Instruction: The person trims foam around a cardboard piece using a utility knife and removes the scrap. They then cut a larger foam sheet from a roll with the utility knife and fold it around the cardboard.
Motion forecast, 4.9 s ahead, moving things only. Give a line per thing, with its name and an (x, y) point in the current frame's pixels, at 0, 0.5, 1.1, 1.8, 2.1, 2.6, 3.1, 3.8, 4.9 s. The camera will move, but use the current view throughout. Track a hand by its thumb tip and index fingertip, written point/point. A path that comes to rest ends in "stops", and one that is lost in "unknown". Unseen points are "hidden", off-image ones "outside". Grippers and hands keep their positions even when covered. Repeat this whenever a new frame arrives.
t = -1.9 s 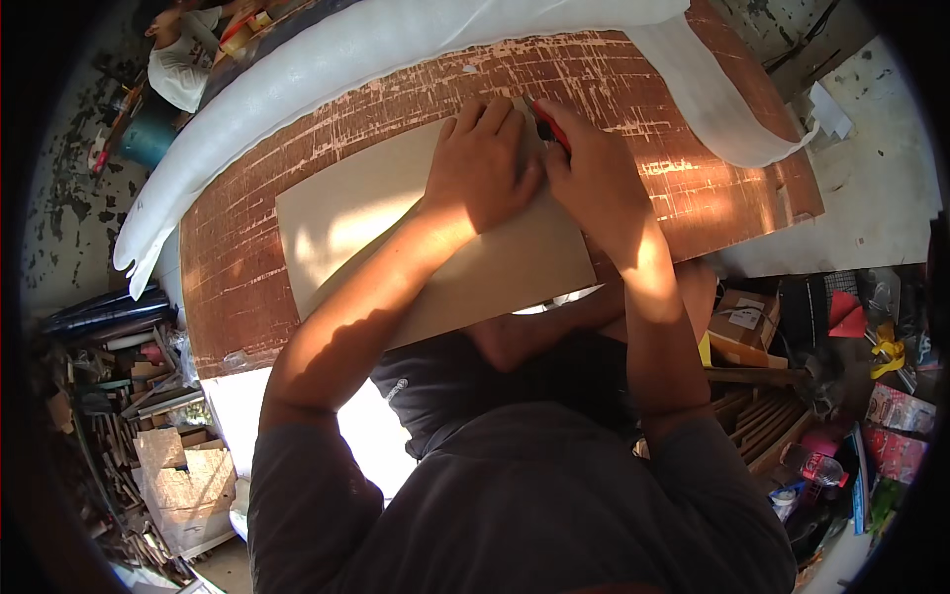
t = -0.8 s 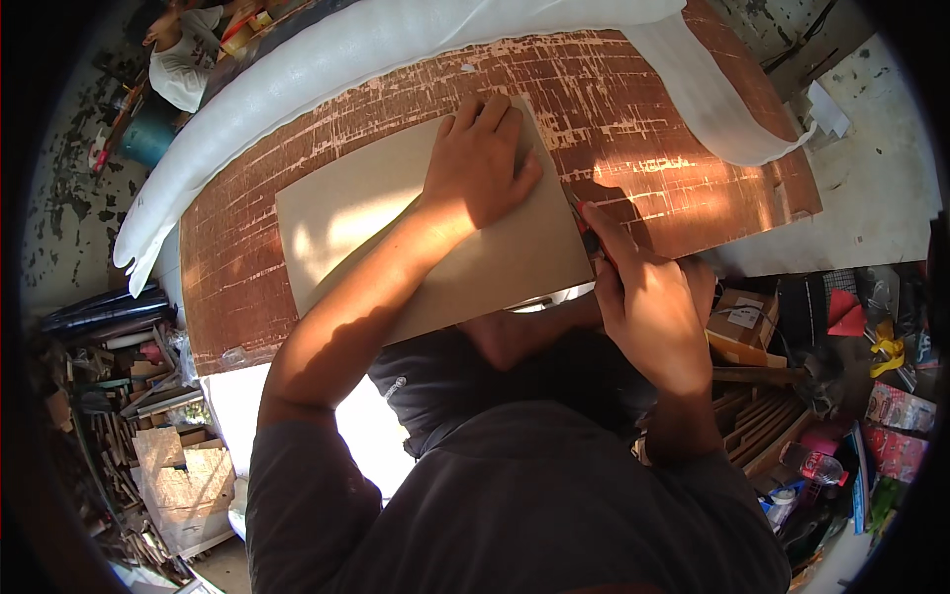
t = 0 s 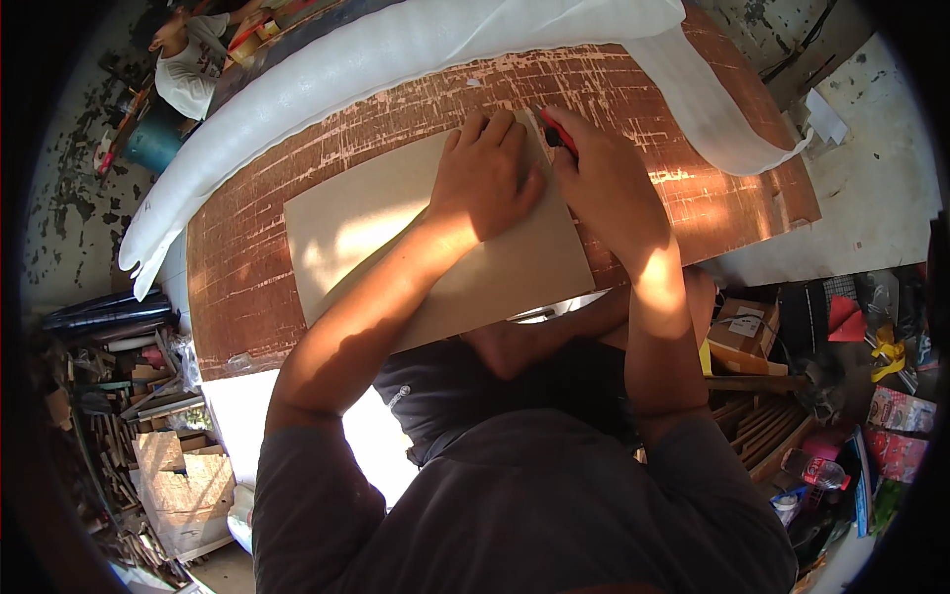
red utility knife: (558, 134) (548, 134) (563, 172) (599, 239) (606, 243) (595, 188) (575, 176) (566, 179) (580, 220)
left hand: (534, 173)/(516, 135) (533, 175)/(517, 136) (531, 171)/(515, 134) (530, 168)/(517, 130) (529, 170)/(530, 123) stops
right hand: (560, 150)/(551, 113) (554, 149)/(545, 122) (578, 195)/(565, 150) (612, 265)/(602, 216) (618, 266)/(608, 217) (594, 207)/(592, 164) (573, 197)/(574, 154) (576, 204)/(565, 156) (599, 254)/(588, 203)

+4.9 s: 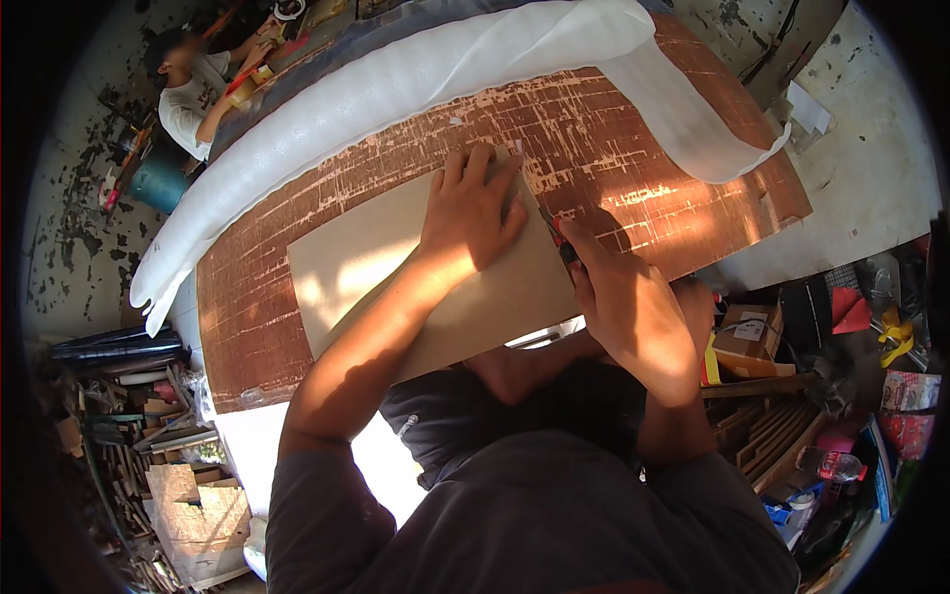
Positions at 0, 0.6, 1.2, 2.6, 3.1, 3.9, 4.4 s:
red utility knife: (564, 247) (571, 221) (548, 207) (571, 217) (549, 207) (543, 208) (549, 218)
right hand: (585, 277)/(571, 229) (588, 251)/(577, 200) (569, 234)/(553, 192) (592, 249)/(578, 200) (567, 231)/(554, 192) (563, 236)/(550, 193) (569, 252)/(561, 198)

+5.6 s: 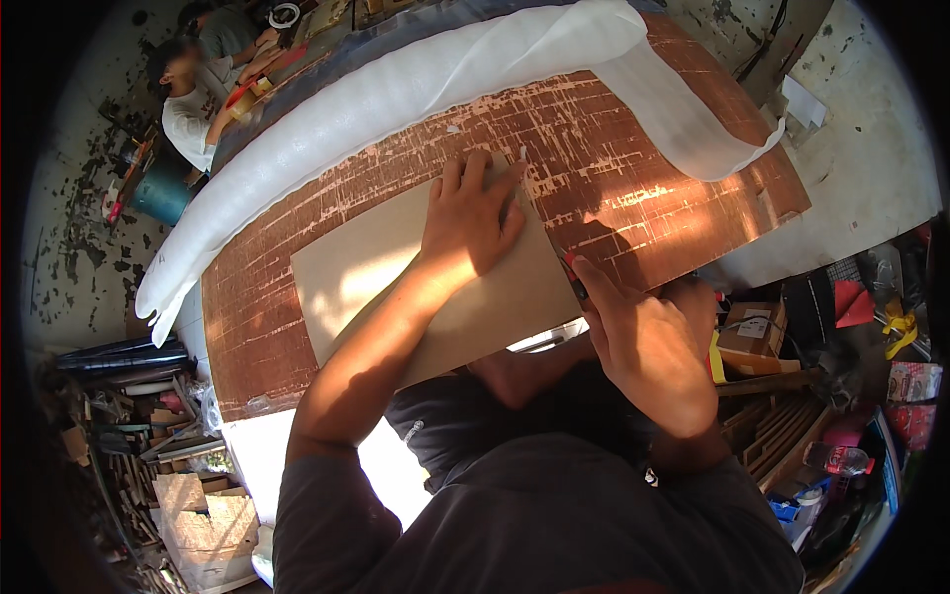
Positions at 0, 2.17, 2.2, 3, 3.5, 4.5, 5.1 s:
red utility knife: (576, 273) (594, 229) (594, 229) (591, 221) (593, 227) (569, 246) (574, 256)
right hand: (603, 324)/(594, 302) (614, 253)/(605, 220) (616, 253)/(608, 220) (605, 238)/(597, 203) (611, 246)/(601, 211) (584, 280)/(580, 218) (588, 300)/(589, 224)

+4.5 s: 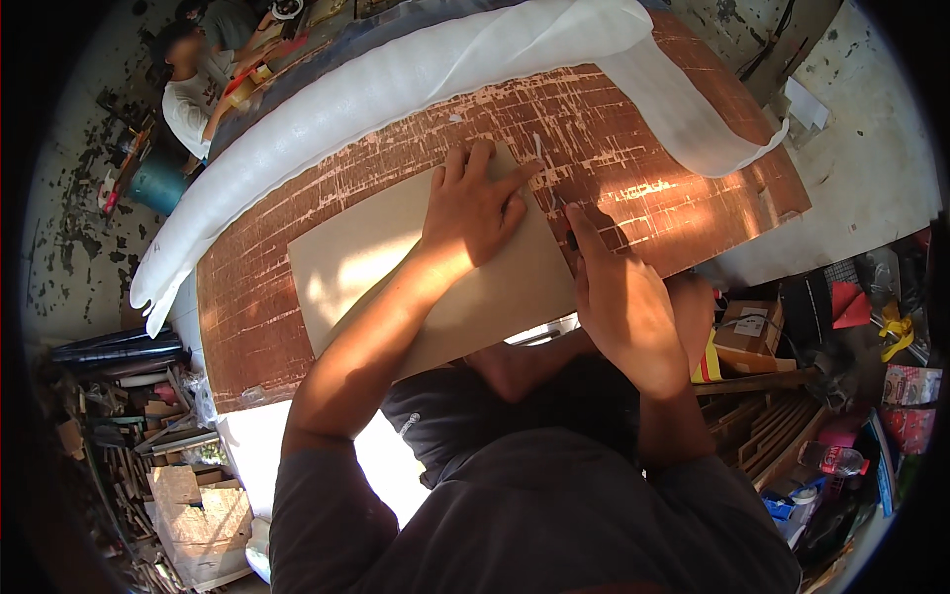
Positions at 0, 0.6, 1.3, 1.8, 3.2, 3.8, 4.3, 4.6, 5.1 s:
red utility knife: (572, 238) (577, 248) (675, 185) (667, 180) (670, 168) stops
left hand: (514, 196)/(534, 163) (516, 194)/(535, 163) (521, 196)/(522, 156) (522, 196)/(518, 154) (519, 194)/(507, 165) (524, 194)/(512, 160) (517, 190)/(511, 164) (515, 196)/(510, 168) (528, 203)/(524, 180)
right hand: (586, 272)/(583, 210) (590, 293)/(592, 216) (683, 213)/(686, 166) (668, 202)/(686, 170) (574, 197)/(576, 188) (546, 198)/(545, 184) (547, 195)/(544, 172) (553, 199)/(548, 185) (557, 203)/(552, 189)

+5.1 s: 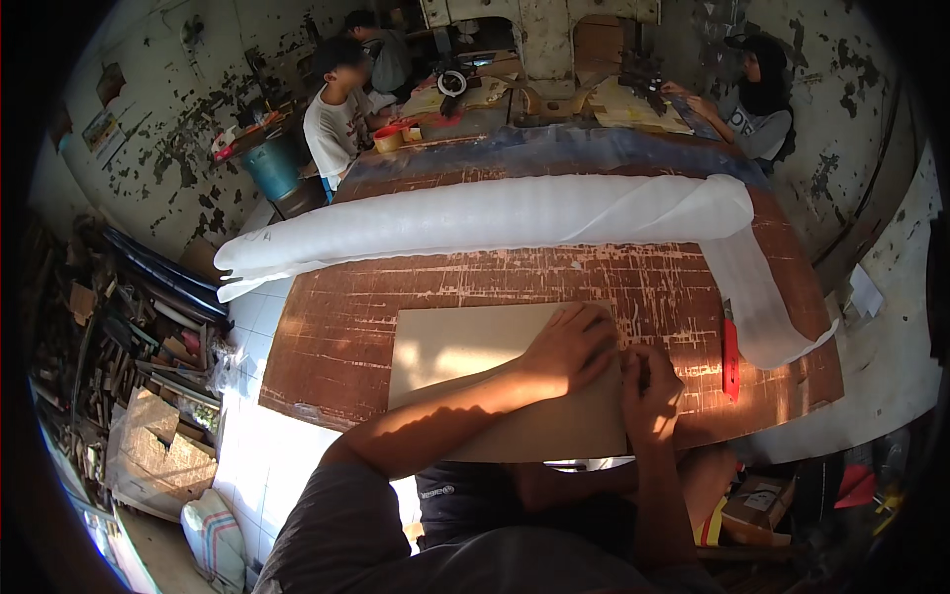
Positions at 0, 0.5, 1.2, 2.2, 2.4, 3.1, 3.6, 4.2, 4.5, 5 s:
left hand: (610, 356)/(614, 336) (615, 372)/(613, 360) (615, 365)/(602, 354) (620, 370)/(601, 366) stops
right hand: (632, 362)/(632, 350) (624, 366)/(625, 352) (612, 366)/(619, 370) (611, 377)/(611, 365) (609, 376)/(610, 367) stops

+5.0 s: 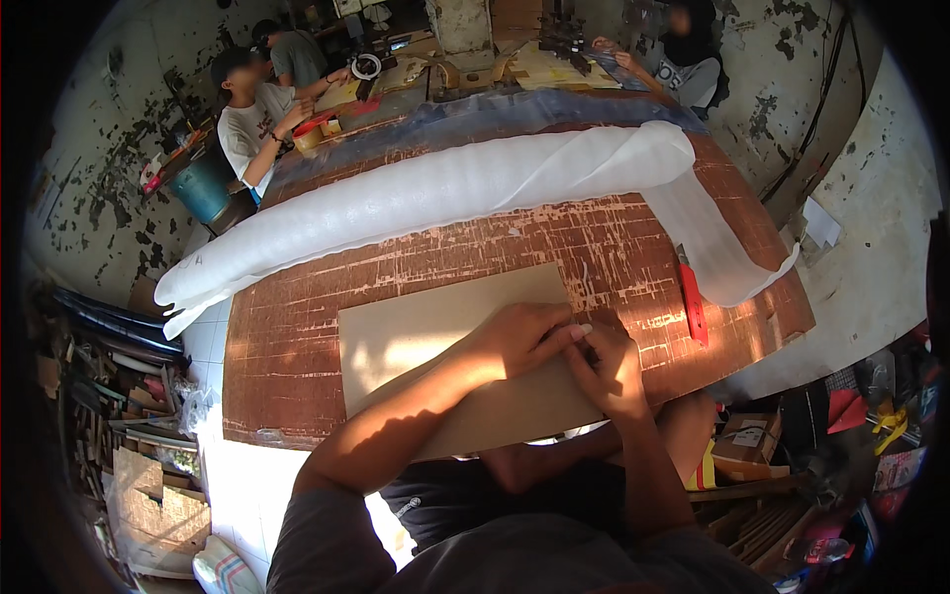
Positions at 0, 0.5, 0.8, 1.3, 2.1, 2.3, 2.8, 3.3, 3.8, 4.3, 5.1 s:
small white foam scrap: (579, 331) (579, 330) (579, 330) (579, 332) (583, 319) (583, 316) (578, 304) (580, 292) (579, 288) (569, 296) (572, 308)
left hand: (578, 333)/(563, 332) (578, 333)/(562, 331) (578, 334)/(561, 332) (579, 335)/(559, 330) (583, 323)/(558, 324) (584, 321)/(556, 323) (581, 311)/(561, 318) (581, 297)/(564, 307) (580, 292)/(561, 307) (573, 297)/(552, 316) (575, 307)/(548, 324)
right hand: (565, 344)/(572, 338) (565, 343)/(571, 337) (565, 342)/(572, 338) (565, 344)/(570, 334) (567, 329)/(572, 325) (565, 325)/(571, 322) (570, 314)/(573, 313) (569, 308)/(577, 317) (566, 307)/(575, 320) (558, 318)/(572, 330) (557, 333)/(571, 338)

